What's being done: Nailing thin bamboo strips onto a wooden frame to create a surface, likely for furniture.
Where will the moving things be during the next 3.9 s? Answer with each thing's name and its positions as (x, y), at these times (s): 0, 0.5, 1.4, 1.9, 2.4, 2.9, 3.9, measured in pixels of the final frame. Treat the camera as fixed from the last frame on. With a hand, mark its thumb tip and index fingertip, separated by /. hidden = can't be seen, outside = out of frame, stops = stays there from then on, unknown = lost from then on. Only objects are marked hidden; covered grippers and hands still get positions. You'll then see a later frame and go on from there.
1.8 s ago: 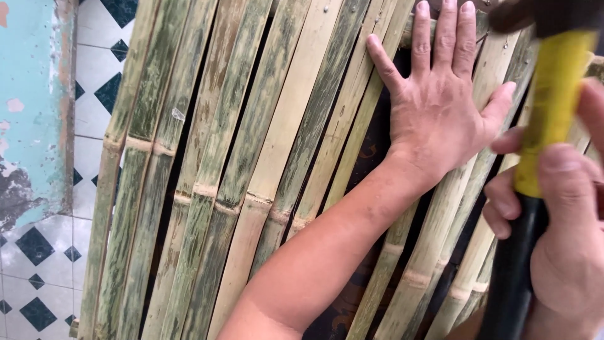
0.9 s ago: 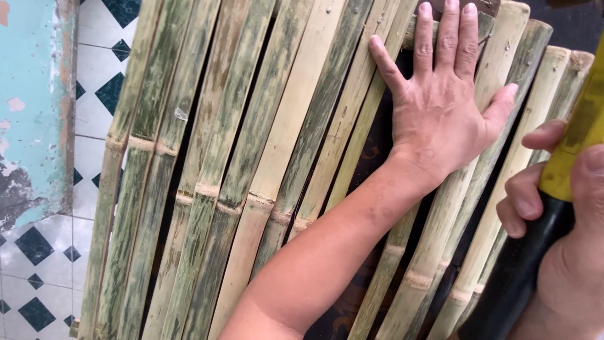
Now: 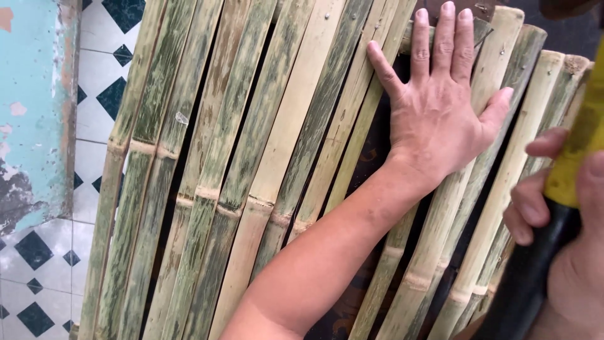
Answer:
claw hammer with yellow and black handle: (569, 178) (556, 147) (551, 159) (548, 164) (509, 159) (525, 169) (514, 161)
left hand: (511, 88)/(465, 11) (482, 51)/(481, 8) (472, 53)/(472, 39) (471, 54)/(472, 36) (471, 53)/(470, 42) stops
right hand: (592, 162)/(553, 148) (591, 126)/(578, 92) (575, 143)/(567, 94) (571, 145)/(566, 101) (517, 142)/(547, 74) (545, 152)/(569, 85) (518, 140)/(553, 74)

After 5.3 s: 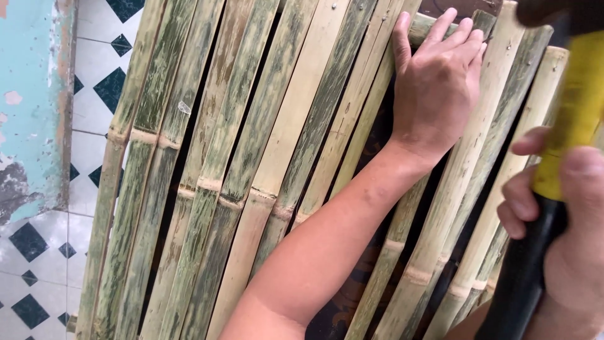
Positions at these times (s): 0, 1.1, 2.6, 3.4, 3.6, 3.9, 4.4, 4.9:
claw hammer with yellow and black handle: (555, 174) (528, 168) (524, 165) (520, 165) (558, 172) (526, 162) (548, 171) (560, 173)
left hand: (483, 54)/(485, 36) (481, 51)/(485, 41) (481, 52)/(484, 40) (483, 53)/(484, 54) (484, 52)/(486, 39) stops
right hand: (575, 150)/(536, 139) (539, 149)/(551, 81) (533, 147)/(563, 79) (527, 148)/(552, 81) (574, 146)/(547, 128) (540, 142)/(564, 76) (562, 148)/(530, 144) (581, 149)/(561, 119)

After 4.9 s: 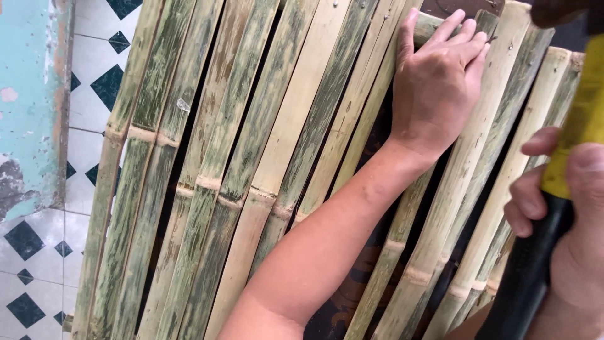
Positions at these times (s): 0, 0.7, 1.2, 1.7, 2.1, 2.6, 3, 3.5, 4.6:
claw hammer with yellow and black handle: (563, 171) (563, 171) (551, 165) (517, 161) (528, 160) (543, 169) (518, 160) (527, 158) (566, 172)
left hand: (486, 52)/(487, 37) (488, 49)/(486, 39) (491, 49)/(489, 40) (487, 47)/(488, 43) (485, 48)/(487, 42) (487, 46)/(487, 38) (481, 49)/(486, 49) (484, 46)/(486, 55) (489, 48)/(487, 34)
right hand: (584, 147)/(563, 117) (585, 147)/(549, 142) (573, 143)/(528, 147) (527, 141)/(555, 76) (546, 139)/(566, 74) (564, 143)/(564, 93) (533, 137)/(554, 75) (546, 134)/(566, 78) (589, 152)/(557, 121)

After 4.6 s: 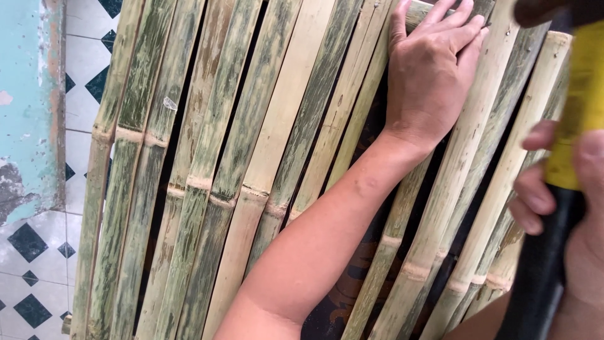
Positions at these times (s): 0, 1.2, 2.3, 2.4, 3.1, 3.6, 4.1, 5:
claw hammer with yellow and black handle: (566, 163) (571, 170) (553, 172) (563, 170) (551, 168) (550, 165) (522, 153) (544, 170)
left hand: (486, 35)/(483, 21) (480, 35)/(482, 21) (480, 38)/(482, 23) (481, 37)/(483, 25) (480, 36)/(482, 23) (480, 36)/(482, 26) (479, 35)/(481, 38) (480, 35)/(482, 26)
right hand: (590, 143)/(557, 110) (581, 206)/(534, 141) (568, 150)/(522, 145) (589, 150)/(540, 143) (573, 139)/(540, 124) (571, 139)/(531, 138) (541, 132)/(558, 66) (567, 146)/(579, 81)

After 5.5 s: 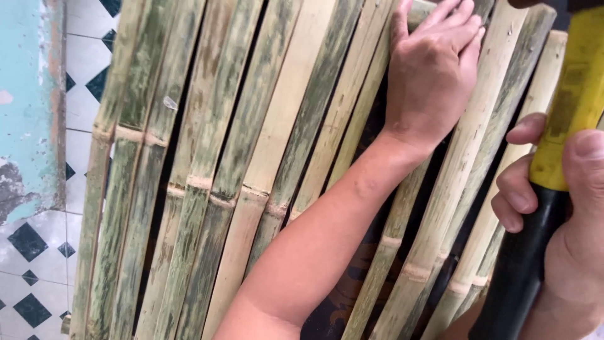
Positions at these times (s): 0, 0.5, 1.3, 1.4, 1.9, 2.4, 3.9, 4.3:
claw hammer with yellow and black handle: (553, 163) (532, 156) (518, 154) (540, 169) (574, 180) (550, 168) (568, 173) (557, 172)
left hand: (482, 34)/(485, 23) (482, 36)/(486, 32) (478, 35)/(479, 46) (482, 33)/(484, 31) stops
right hand: (583, 134)/(542, 117) (544, 129)/(575, 64) (534, 131)/(548, 67) (552, 142)/(570, 77) (603, 198)/(531, 142) (571, 143)/(523, 142) (599, 170)/(549, 132) (572, 147)/(541, 123)

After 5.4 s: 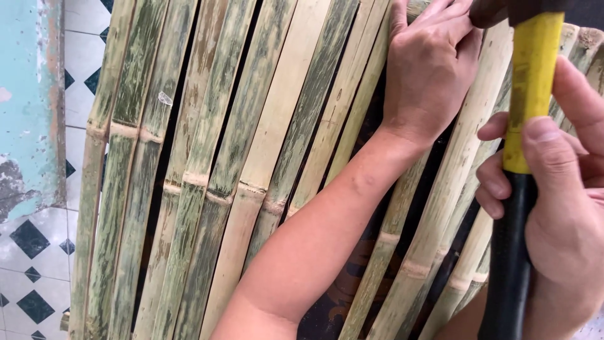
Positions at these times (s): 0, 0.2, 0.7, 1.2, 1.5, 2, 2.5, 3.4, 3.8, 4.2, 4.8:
claw hammer with yellow and black handle: (520, 150) (531, 151) (572, 159) (550, 157) (571, 167) (534, 151) (518, 152) (554, 171) (566, 172) (572, 171) (524, 149)
left hand: (479, 27)/(481, 39) (486, 26)/(478, 49) (487, 23)/(489, 9) (483, 25)/(485, 12) (482, 23)/(484, 8) (482, 23)/(486, 14) (475, 24)/(482, 41) (479, 27)/(482, 18) (481, 25)/(482, 18) (482, 25)/(485, 17) (478, 26)/(484, 36)
right hand: (536, 125)/(555, 57) (552, 125)/(564, 56) (599, 130)/(555, 124) (573, 127)/(522, 134) (597, 208)/(536, 136) (558, 121)/(508, 128) (535, 125)/(544, 56) (574, 146)/(532, 137) (600, 186)/(558, 127) (603, 174)/(559, 120) (547, 121)/(563, 54)

